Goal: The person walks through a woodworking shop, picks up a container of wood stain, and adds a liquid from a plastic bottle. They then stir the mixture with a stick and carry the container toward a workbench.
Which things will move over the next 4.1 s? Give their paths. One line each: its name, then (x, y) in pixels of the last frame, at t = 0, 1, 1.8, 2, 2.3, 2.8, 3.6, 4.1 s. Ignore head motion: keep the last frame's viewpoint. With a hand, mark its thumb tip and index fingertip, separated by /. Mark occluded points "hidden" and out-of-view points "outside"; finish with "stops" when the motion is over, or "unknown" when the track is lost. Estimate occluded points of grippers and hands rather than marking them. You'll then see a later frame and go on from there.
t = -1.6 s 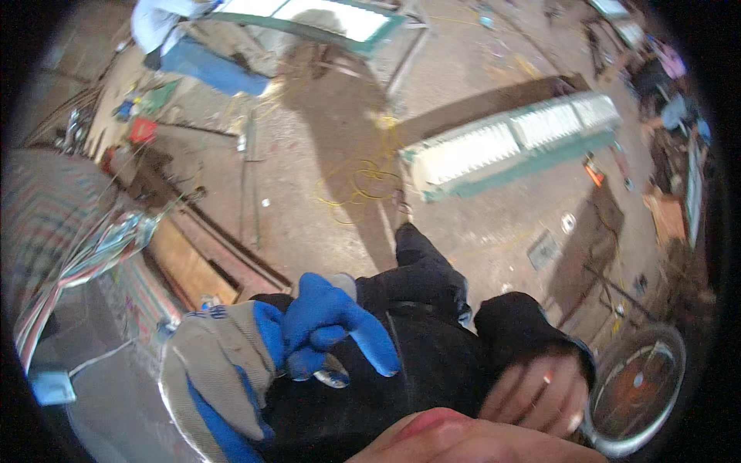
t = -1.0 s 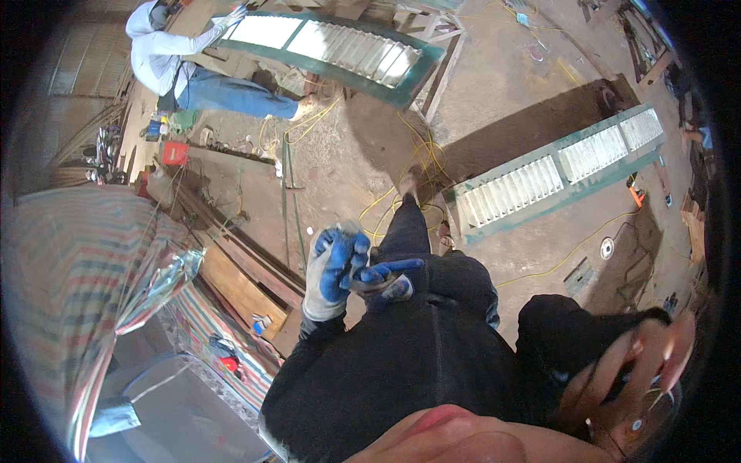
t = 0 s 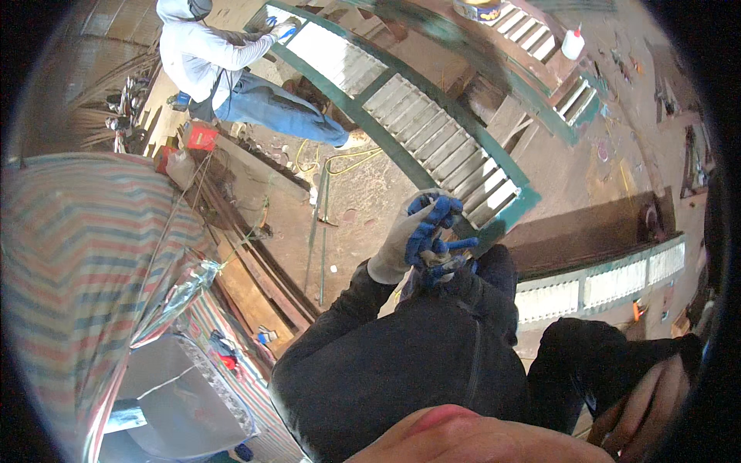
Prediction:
left hand: (440, 199)/(451, 203) (603, 203)/(600, 199) (666, 140)/(665, 147) (668, 110)/(666, 117) unknown

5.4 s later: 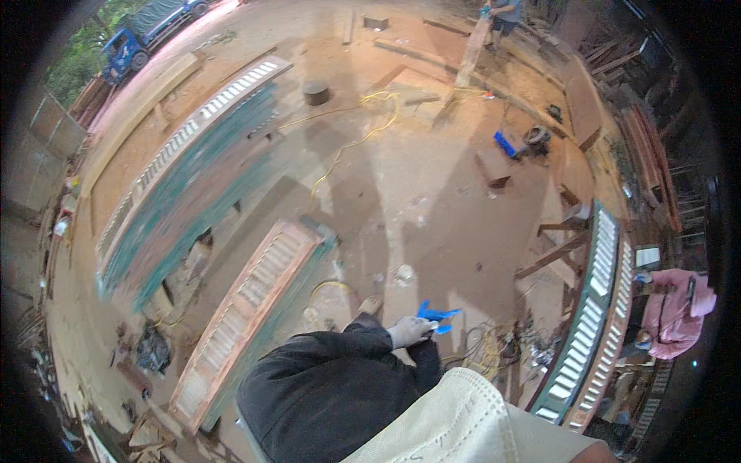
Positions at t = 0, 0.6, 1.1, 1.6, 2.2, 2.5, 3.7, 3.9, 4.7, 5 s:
left hand: (430, 338)/(435, 330) (510, 282)/(513, 279) (552, 315)/(552, 314) (577, 324)/(572, 325) (569, 319)/(564, 325) (575, 333)/(572, 337) (643, 317)/(645, 318) (625, 321)/(630, 326) (593, 324)/(593, 323) (606, 338)/(611, 338)
right hand: (431, 324)/(419, 320) (502, 281)/(497, 272) (545, 304)/(540, 296) (557, 332)/(552, 323) (556, 348)/(552, 339) (559, 356)/(558, 345) (631, 355)/(638, 342) (623, 371)/(628, 365) (593, 377)/(599, 375) (578, 369)/(579, 366)

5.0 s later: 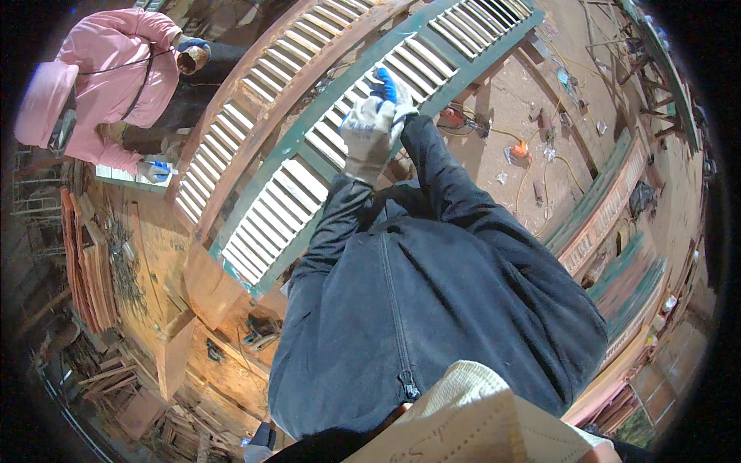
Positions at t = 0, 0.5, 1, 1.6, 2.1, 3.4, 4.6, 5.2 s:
left hand: (400, 117)/(391, 110) (410, 126)/(411, 129) (398, 166)/(392, 160) (426, 204)/(414, 208) (400, 195)/(395, 190) (461, 156)/(445, 157) (493, 270)/(489, 275) (459, 292)/(464, 291)
right hand: (380, 68)/(371, 71) (412, 81)/(398, 86) (437, 118)/(410, 108) (413, 117)/(409, 129) (487, 194)/(483, 192) (532, 234)/(528, 235) (578, 155)/(573, 159) (511, 169)/(507, 165)

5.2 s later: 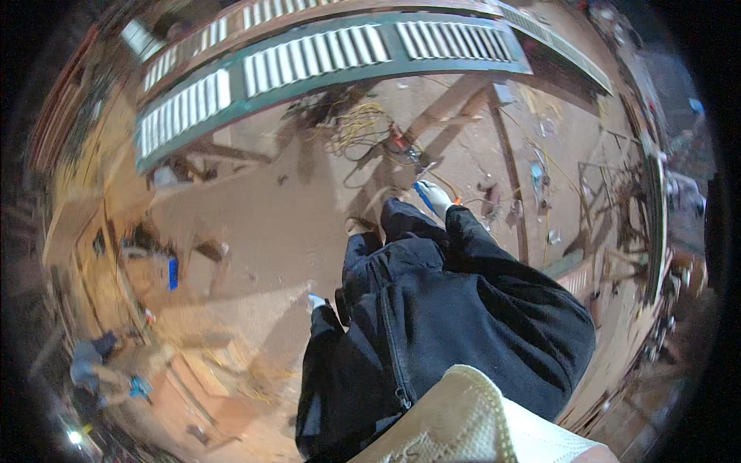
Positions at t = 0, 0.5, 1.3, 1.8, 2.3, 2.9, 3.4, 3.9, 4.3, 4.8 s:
small metal scraper: hidden hidden hidden hidden hidden (488, 102) (545, 78) (563, 91) (521, 112) (485, 108)
left hand: (306, 290)/(314, 295) (313, 227)/(302, 233) (415, 57)/(399, 46) (429, 45)/(415, 34) (495, 73)/(473, 76) (497, 70)/(477, 63) (516, 65)/(514, 55) (563, 98)/(561, 97) (546, 141)/(545, 134) (535, 243)/(539, 240)
right hand: (416, 186)/(416, 185) (431, 196)/(430, 195) (499, 240)/(494, 241) (526, 98)/(524, 94) (509, 118)/(508, 126) (486, 101)/(486, 104) (549, 77)/(546, 80) (562, 82)/(560, 87) (527, 114)/(521, 112) (489, 104)/(486, 99)

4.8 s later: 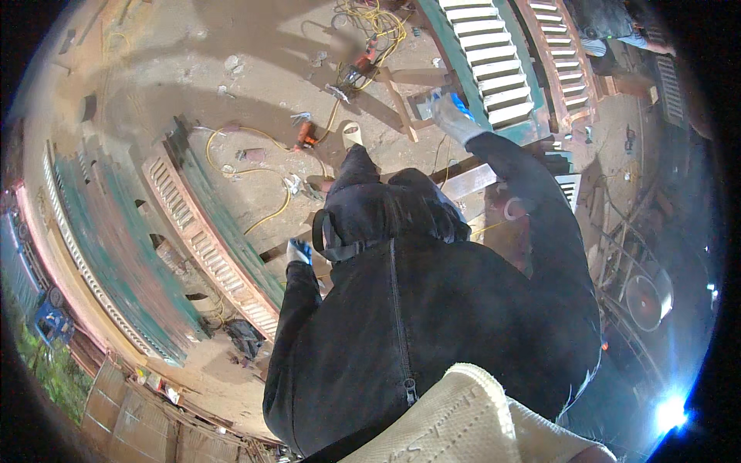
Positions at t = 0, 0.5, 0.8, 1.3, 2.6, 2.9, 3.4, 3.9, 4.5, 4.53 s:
small metal scraper: (428, 106) (430, 102) (448, 109) (435, 111) (448, 156) (439, 113) (429, 106) (422, 119) (443, 109) (456, 105)
left hand: (289, 236)/(294, 239) (279, 162)/(281, 160) (282, 159)/(286, 159) (291, 192)/(297, 195) (442, 161)/(451, 157) (387, 158)/(394, 147) (291, 160)/(292, 156) (318, 180)/(320, 182) (313, 182)/(313, 180) (311, 185)/(313, 184)
right hand: (437, 110)/(441, 106) (425, 95)/(423, 105) (446, 106)/(453, 112) (435, 120)/(443, 120) (465, 147)/(445, 139) (444, 105)/(435, 110) (429, 106)/(430, 115) (427, 141)/(437, 135) (445, 106)/(442, 116) (441, 104)/(441, 112)

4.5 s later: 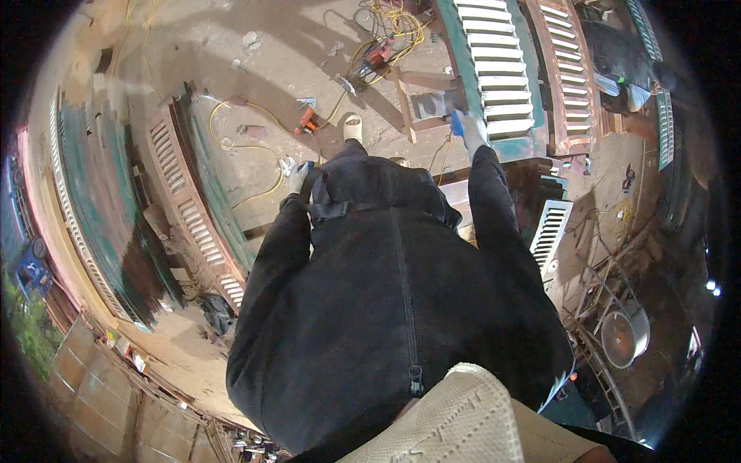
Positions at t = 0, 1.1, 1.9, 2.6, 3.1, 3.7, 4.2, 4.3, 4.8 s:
small metal scraper: (449, 110) (401, 120) (308, 41) outside outside outside outside outside outside
left hand: (300, 169)/(301, 169) (382, 116)/(387, 104) (297, 52)/(287, 54) outside outside outside unknown
right hand: (435, 107)/(434, 115) (411, 134)/(396, 128) (318, 34)/(315, 26) outside outside outside outside outside outside

